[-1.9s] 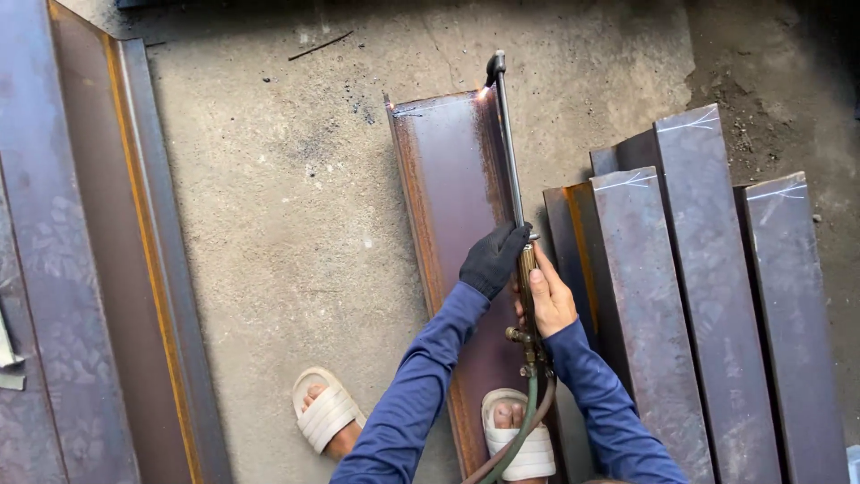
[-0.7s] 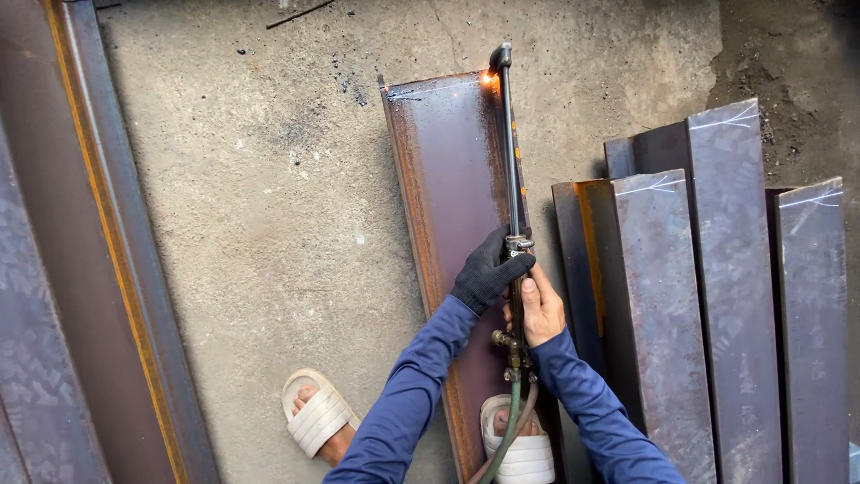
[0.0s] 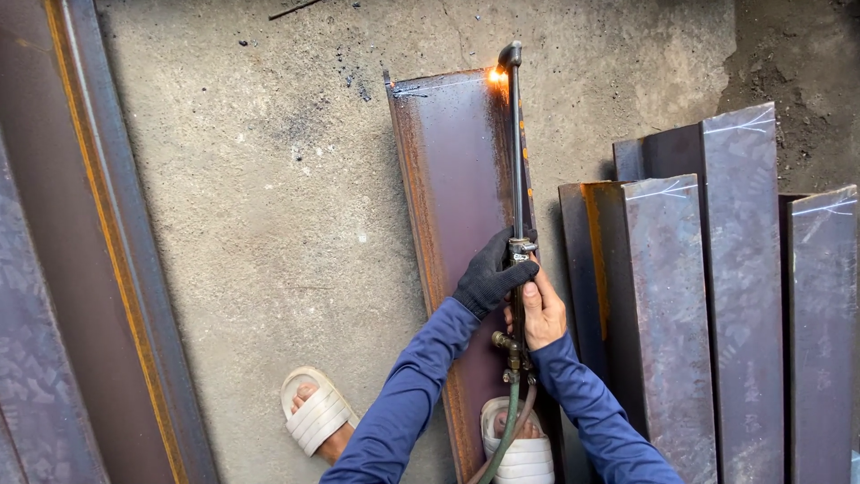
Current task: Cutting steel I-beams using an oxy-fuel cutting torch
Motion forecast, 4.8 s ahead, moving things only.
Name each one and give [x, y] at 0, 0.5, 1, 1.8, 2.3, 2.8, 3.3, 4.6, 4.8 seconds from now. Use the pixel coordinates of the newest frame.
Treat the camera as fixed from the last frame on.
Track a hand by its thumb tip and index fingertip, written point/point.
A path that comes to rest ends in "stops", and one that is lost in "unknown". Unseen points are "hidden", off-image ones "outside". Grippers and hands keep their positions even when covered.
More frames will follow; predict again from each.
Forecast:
left hand: [543, 261]/[526, 226] [542, 261]/[527, 228] [543, 260]/[530, 228] [540, 260]/[528, 229] [540, 257]/[528, 228] [537, 256]/[527, 227] [536, 255]/[526, 226] [529, 246]/[527, 224] [526, 245]/[524, 223]

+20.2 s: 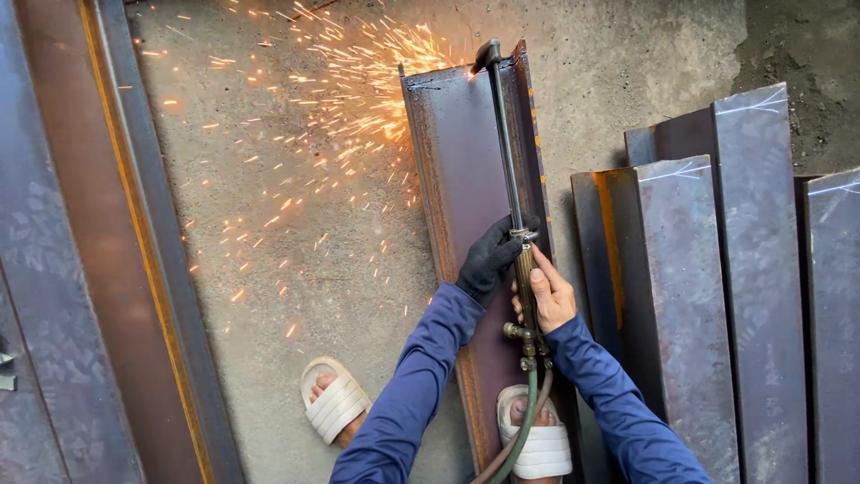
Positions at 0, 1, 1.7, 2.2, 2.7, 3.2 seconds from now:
left hand: [521, 238]/[523, 213] [518, 240]/[519, 214] [518, 239]/[520, 214] [518, 240]/[520, 214] [516, 239]/[518, 214] [496, 244]/[521, 216]

